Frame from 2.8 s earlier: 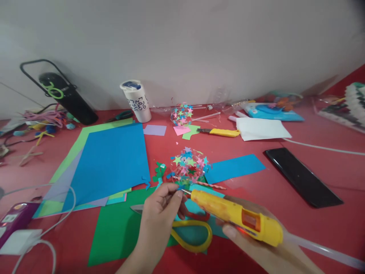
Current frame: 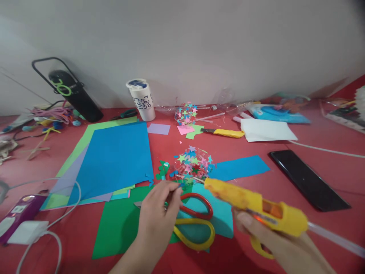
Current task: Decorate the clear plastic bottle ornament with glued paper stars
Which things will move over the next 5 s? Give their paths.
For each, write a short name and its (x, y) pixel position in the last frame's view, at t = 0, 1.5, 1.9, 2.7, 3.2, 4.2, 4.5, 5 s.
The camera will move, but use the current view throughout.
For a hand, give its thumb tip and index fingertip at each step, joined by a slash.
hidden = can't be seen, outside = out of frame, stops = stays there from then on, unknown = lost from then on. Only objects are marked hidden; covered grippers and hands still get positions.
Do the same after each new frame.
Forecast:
small blue paper star: (180, 186) (203, 221) (199, 192) (227, 173) (239, 143) (230, 148) (231, 149) (235, 147)
clear plastic bottle ornament with large paper stars: (193, 164) (193, 164) (192, 164) (201, 148) (200, 136) (201, 128) stops
left hand: (179, 189)/(183, 193) (199, 216)/(200, 230) (171, 172)/(176, 159) (193, 157)/(191, 152) (187, 148)/(187, 141) (185, 141)/(186, 128) (187, 140)/(186, 126) (184, 142)/(186, 123)

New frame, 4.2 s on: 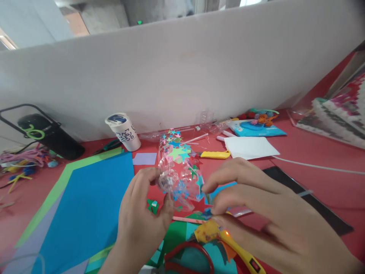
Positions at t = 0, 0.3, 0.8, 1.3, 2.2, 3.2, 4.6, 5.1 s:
small blue paper star: (208, 214) (206, 220) (210, 218) (209, 217) (204, 203) (203, 201) hidden hidden
clear plastic bottle ornament with large paper stars: (180, 173) (180, 173) (181, 175) (181, 177) (191, 175) (192, 176) (160, 165) (166, 187)
left hand: (165, 191)/(163, 177) (165, 191)/(162, 176) (163, 194)/(161, 175) (163, 195)/(160, 177) (180, 198)/(180, 191) (182, 197)/(183, 188) (155, 184)/(147, 171) (161, 207)/(151, 188)
right hand: (217, 209)/(221, 227) (220, 219)/(214, 237) (222, 221)/(213, 238) (224, 217)/(215, 234) (213, 198)/(213, 204) (209, 196)/(216, 205) (197, 216)/(208, 230) outside

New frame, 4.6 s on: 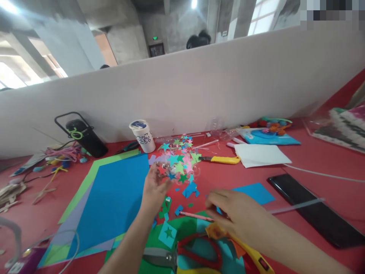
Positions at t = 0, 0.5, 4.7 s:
clear plastic bottle ornament with large paper stars: (178, 164) (183, 178) (179, 203)
left hand: (173, 179)/(166, 168) (179, 197)/(170, 182) (174, 212)/(170, 198)
right hand: (208, 208)/(217, 220) outside/(197, 267) (196, 271)/(195, 260)

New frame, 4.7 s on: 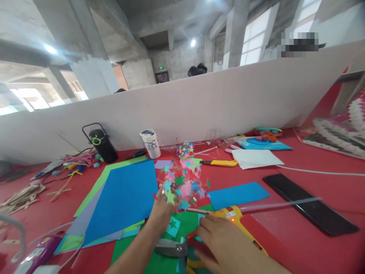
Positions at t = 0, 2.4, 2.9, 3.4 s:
clear plastic bottle ornament with large paper stars: (182, 187) (193, 174) (194, 177) (199, 178)
left hand: (179, 192)/(176, 185) (186, 179)/(181, 171) (185, 187)/(180, 176) (190, 176)/(189, 172)
right hand: (198, 248)/(197, 241) (200, 179)/(194, 168) (204, 176)/(196, 169) (204, 172)/(201, 176)

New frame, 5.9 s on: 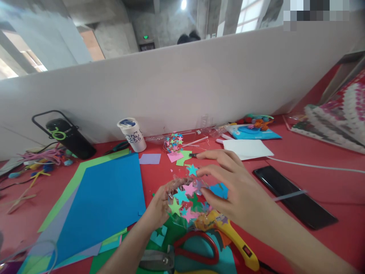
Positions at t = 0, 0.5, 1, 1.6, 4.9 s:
left hand: (177, 195)/(178, 184) (179, 198)/(180, 184) (179, 208)/(178, 192) (173, 193)/(177, 189) (187, 195)/(185, 183)
right hand: (206, 182)/(198, 181) (203, 186)/(201, 190) (204, 176)/(203, 186) (200, 182)/(200, 192) (210, 188)/(193, 187)

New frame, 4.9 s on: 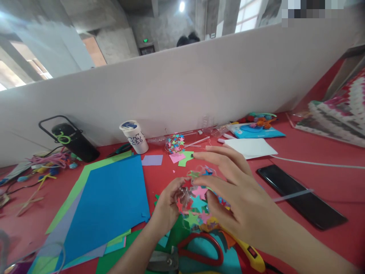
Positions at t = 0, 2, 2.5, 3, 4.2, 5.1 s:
clear plastic bottle ornament with large paper stars: (199, 199) hidden (172, 177) (175, 164) (177, 177) (179, 158)
right hand: (211, 188)/(194, 187) (215, 164)/(217, 173) (204, 163)/(205, 165) (191, 175)/(193, 180) (209, 159)/(207, 163) (197, 183)/(197, 172)

